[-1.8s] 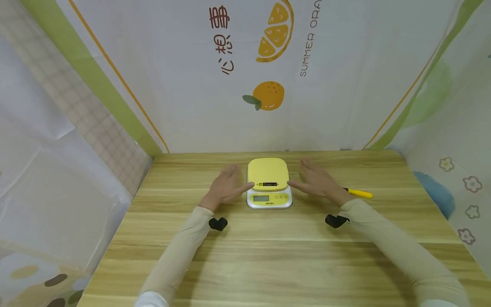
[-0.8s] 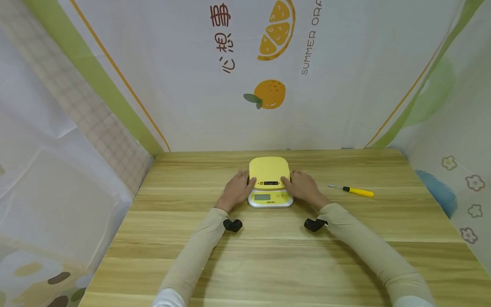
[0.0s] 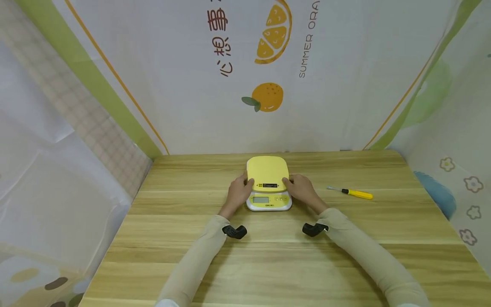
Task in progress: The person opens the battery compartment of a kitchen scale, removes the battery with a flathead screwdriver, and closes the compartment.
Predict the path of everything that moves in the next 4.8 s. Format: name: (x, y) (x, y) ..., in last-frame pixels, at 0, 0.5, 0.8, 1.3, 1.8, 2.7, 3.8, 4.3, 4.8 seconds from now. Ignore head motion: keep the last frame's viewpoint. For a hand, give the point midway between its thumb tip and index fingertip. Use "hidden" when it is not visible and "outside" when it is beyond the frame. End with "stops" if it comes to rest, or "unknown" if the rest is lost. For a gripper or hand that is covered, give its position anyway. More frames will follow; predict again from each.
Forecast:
yellow and white kitchen scale: (269, 183) (269, 182) (269, 182) (269, 177) (269, 171) (270, 177) (269, 193) (269, 197) (271, 199)
small white battery cover: hidden hidden hidden hidden hidden hidden (257, 190) (258, 196) (260, 200)
left hand: (246, 174) (246, 173) (246, 175) (246, 175) (245, 171) (243, 183) (242, 190) (242, 195) (245, 199)
right hand: (283, 185) (283, 182) (283, 177) (286, 173) (287, 171) (293, 185) (290, 189) stops

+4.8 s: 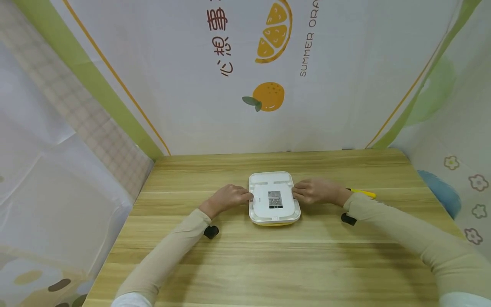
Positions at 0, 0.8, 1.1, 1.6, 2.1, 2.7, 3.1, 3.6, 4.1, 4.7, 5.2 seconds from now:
yellow and white kitchen scale: (273, 199) (275, 199) (275, 199) (275, 199) (274, 199) (272, 192) (272, 188) stops
small white battery cover: (262, 200) (263, 203) (263, 203) (263, 203) (262, 202) (268, 199) (277, 196) stops
left hand: (247, 199) (246, 179) (245, 166) (250, 169) (251, 172) (239, 178) (239, 192) (242, 199) (243, 199) (243, 194) (244, 195)
right hand: (291, 192) (299, 199) (302, 208) (294, 220) (291, 222) (297, 196) (297, 178) (290, 169) (290, 169) (280, 175) (275, 190)

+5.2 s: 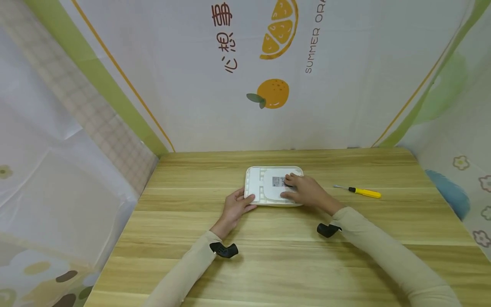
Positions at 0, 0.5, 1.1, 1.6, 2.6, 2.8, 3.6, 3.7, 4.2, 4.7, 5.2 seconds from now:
small white battery cover: (282, 192) (282, 192) (282, 190) (282, 188) (342, 162) (349, 167) (351, 171) stops
yellow-handled flathead screwdriver: (358, 191) (358, 191) (358, 191) (358, 191) (358, 191) (358, 191) (358, 191) (358, 191) (357, 190) (358, 189) (350, 183)
right hand: (279, 188) (279, 190) (281, 191) (281, 191) (345, 160) (352, 165) (362, 168) (362, 165) (357, 188) (358, 192) (351, 184)

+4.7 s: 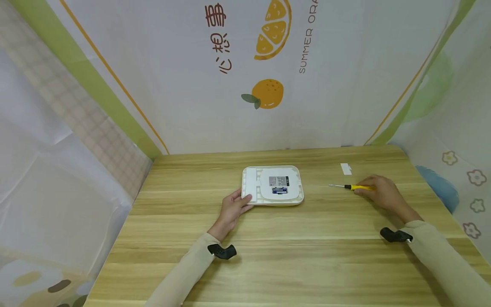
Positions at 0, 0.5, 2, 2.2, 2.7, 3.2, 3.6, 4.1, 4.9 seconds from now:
yellow-handled flathead screwdriver: (354, 187) (346, 180) (303, 178) (303, 177) (299, 176) (300, 178) (307, 180) (309, 182) (310, 185)
right hand: (353, 189) (346, 182) (300, 172) (300, 172) (294, 175) (296, 174) (304, 174) (309, 177) (310, 179)

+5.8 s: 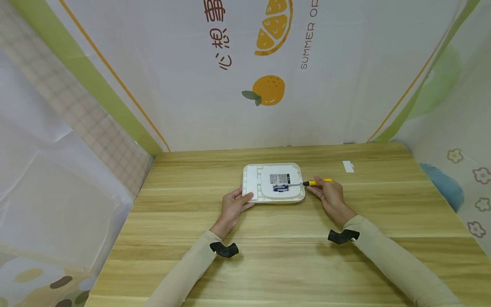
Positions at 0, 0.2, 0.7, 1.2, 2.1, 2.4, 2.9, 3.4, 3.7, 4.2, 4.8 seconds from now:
yellow-handled flathead screwdriver: (311, 182) (314, 181) (311, 177) (307, 179) (304, 180) (307, 180) (310, 182) (310, 183) (310, 184) (319, 180) (356, 180)
right hand: (313, 177) (316, 174) (309, 171) (305, 173) (300, 175) (304, 176) (308, 177) (309, 178) (310, 178) (320, 175) (358, 173)

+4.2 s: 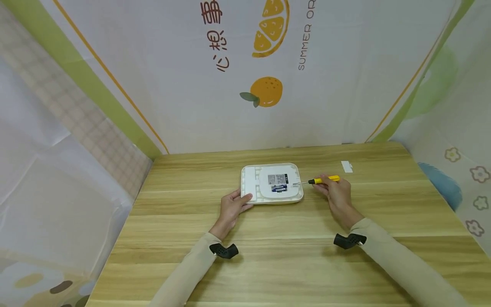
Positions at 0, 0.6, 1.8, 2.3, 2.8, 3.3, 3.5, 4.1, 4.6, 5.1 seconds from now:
yellow-handled flathead screwdriver: (318, 181) (355, 180) (356, 185) (358, 185) (356, 181) stops
right hand: (319, 175) (356, 173) (360, 186) (359, 186) (353, 178) (318, 167) (302, 170) (282, 186) stops

